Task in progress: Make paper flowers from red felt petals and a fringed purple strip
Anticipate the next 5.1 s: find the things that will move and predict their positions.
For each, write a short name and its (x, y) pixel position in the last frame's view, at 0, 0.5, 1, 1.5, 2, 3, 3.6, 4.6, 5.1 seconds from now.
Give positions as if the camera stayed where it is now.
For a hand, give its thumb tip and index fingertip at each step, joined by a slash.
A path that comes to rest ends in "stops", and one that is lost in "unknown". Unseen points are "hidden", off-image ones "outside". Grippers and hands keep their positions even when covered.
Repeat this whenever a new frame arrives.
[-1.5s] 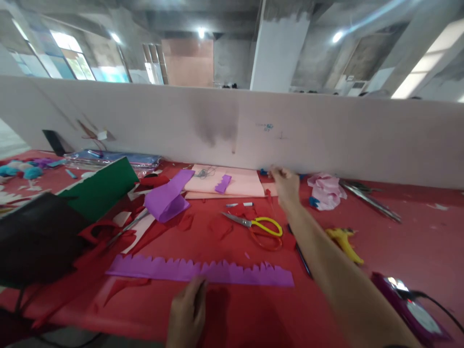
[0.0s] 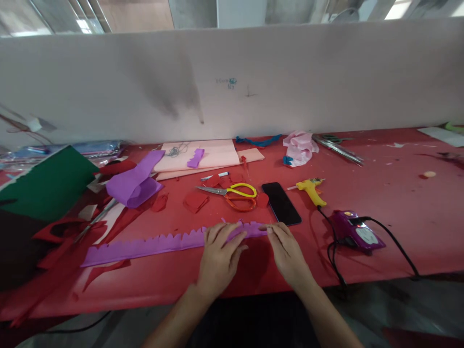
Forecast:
fringed purple strip: (180, 243) (167, 244) (170, 243) (167, 241) (167, 241) (165, 240) stops
yellow hot glue gun: (310, 189) (310, 189) (310, 189) (310, 186) (309, 185) (271, 239) (272, 238) (296, 236) (330, 203)
left hand: (244, 245)/(249, 234) (247, 257)/(249, 263) (221, 237)/(226, 237) (216, 234)/(220, 234) (201, 245)/(216, 229) (229, 232)/(236, 230) stops
right hand: (268, 229)/(258, 230) (255, 238)/(243, 238) (257, 225)/(258, 228) (309, 196)/(307, 190) (304, 191)/(311, 189) (263, 246)/(274, 266) (263, 246)/(274, 266) (285, 243)/(295, 263) (314, 209)/(320, 216)

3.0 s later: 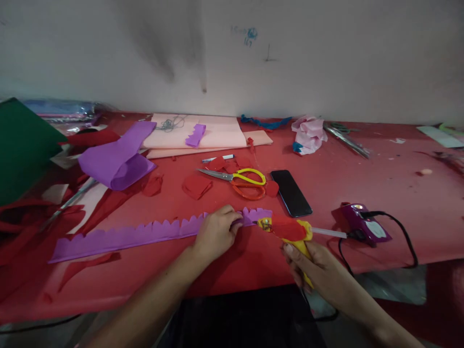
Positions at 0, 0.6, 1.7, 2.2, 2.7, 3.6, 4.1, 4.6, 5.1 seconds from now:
fringed purple strip: (163, 232) (162, 232) (158, 231) (161, 232) (170, 230) (164, 235) (174, 230) (182, 227) (183, 227)
yellow hot glue gun: (291, 234) (289, 232) (316, 230) (356, 197) (324, 172) (329, 175) stops
left hand: (237, 223)/(245, 221) (236, 223)/(244, 220) (238, 222)/(242, 219) (237, 222)/(241, 219) (235, 216)/(241, 216) (250, 216)/(243, 212) (253, 198)/(261, 201) (265, 203)/(277, 212) (268, 206)/(273, 213)
right hand: (284, 242)/(293, 262) (281, 241)/(291, 262) (306, 238)/(314, 259) (339, 203)/(341, 210) (317, 172)/(321, 166) (263, 221)/(260, 212) (283, 236)/(281, 238) stops

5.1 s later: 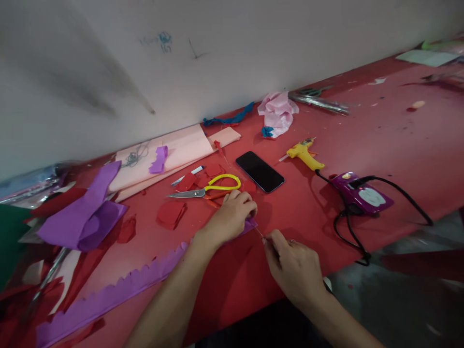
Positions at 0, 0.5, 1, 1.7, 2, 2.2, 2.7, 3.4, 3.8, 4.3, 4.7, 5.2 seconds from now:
fringed purple strip: (149, 276) (145, 277) (137, 282) (141, 279) (143, 277) (143, 276) (143, 277) (142, 277) (141, 278) stops
thin stem stick: (260, 234) (255, 221) (251, 208) (254, 213) (253, 211) (253, 210) (250, 209) (246, 211) (244, 211) (247, 214) stops
left hand: (246, 212)/(254, 218) (243, 213)/(248, 217) (234, 211)/(241, 198) (241, 216)/(247, 195) (241, 215)/(245, 193) (242, 215)/(245, 193) (243, 210)/(244, 196) (242, 204)/(241, 197) (240, 210)/(238, 199) stops
right hand: (269, 241)/(270, 246) (278, 225)/(276, 229) (256, 209)/(255, 212) (258, 215)/(257, 219) (258, 213)/(252, 212) (257, 213)/(251, 214) (256, 215)/(250, 212) (261, 221)/(244, 211) (262, 223)/(245, 211) (251, 217)/(246, 217) stops

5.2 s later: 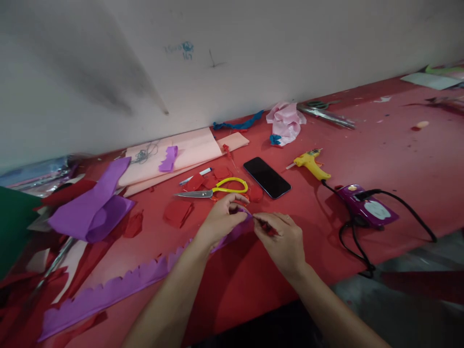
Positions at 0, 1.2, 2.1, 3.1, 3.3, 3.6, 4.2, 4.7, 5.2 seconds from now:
fringed purple strip: (149, 273) (149, 273) (147, 274) (154, 271) stops
left hand: (246, 215)/(249, 203) (245, 216)/(247, 202) (245, 219)/(250, 202) (244, 202)/(250, 202) (245, 206)/(251, 203) (247, 238)/(255, 200) (249, 228)/(256, 199) (253, 224)/(253, 199) (251, 224)/(254, 198)

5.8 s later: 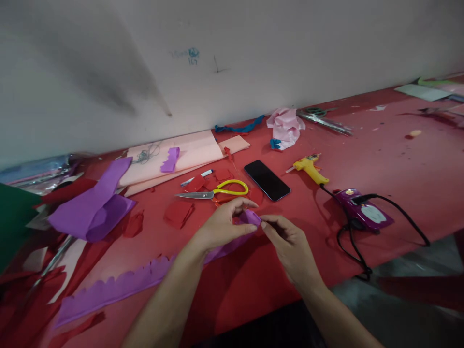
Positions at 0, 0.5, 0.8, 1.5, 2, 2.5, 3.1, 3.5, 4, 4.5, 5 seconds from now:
fringed purple strip: (160, 269) (161, 269) (161, 270) (162, 270) (162, 269) (163, 269) (163, 269) (163, 270) (163, 270) (164, 269) (173, 271)
left hand: (257, 227)/(258, 208) (256, 216)/(254, 220) (252, 207)/(253, 218) (256, 222)/(259, 221) (254, 222)/(258, 202) (255, 222)/(257, 201) (256, 221)/(256, 200) (258, 219)/(253, 200) (258, 218)/(254, 199) (259, 225)/(257, 201) (266, 233)/(257, 197)

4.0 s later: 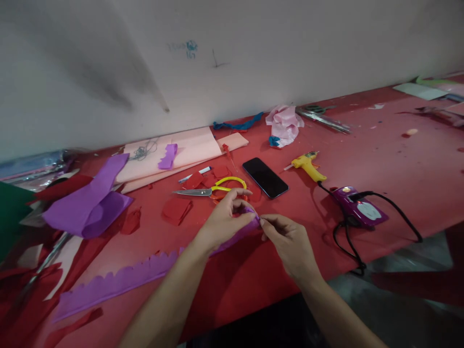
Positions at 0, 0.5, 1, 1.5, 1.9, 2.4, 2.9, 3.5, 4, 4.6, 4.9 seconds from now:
fringed purple strip: (160, 266) (161, 265) (170, 267) (168, 270) (169, 271) (169, 269) (169, 266) (169, 265) (167, 265) (165, 267) (169, 268)
left hand: (255, 215)/(251, 196) (256, 221)/(254, 198) (263, 229)/(255, 194) (258, 214)/(253, 196) (256, 216)/(252, 198) (258, 215)/(256, 197) (255, 219)/(253, 196) (257, 221)/(255, 199) (251, 225)/(256, 196) (265, 239)/(257, 195) (259, 218)/(256, 198)
right hand: (262, 221)/(257, 220) (264, 221)/(260, 216) (268, 222)/(263, 217) (268, 224)/(261, 220) (265, 226)/(260, 222) stops

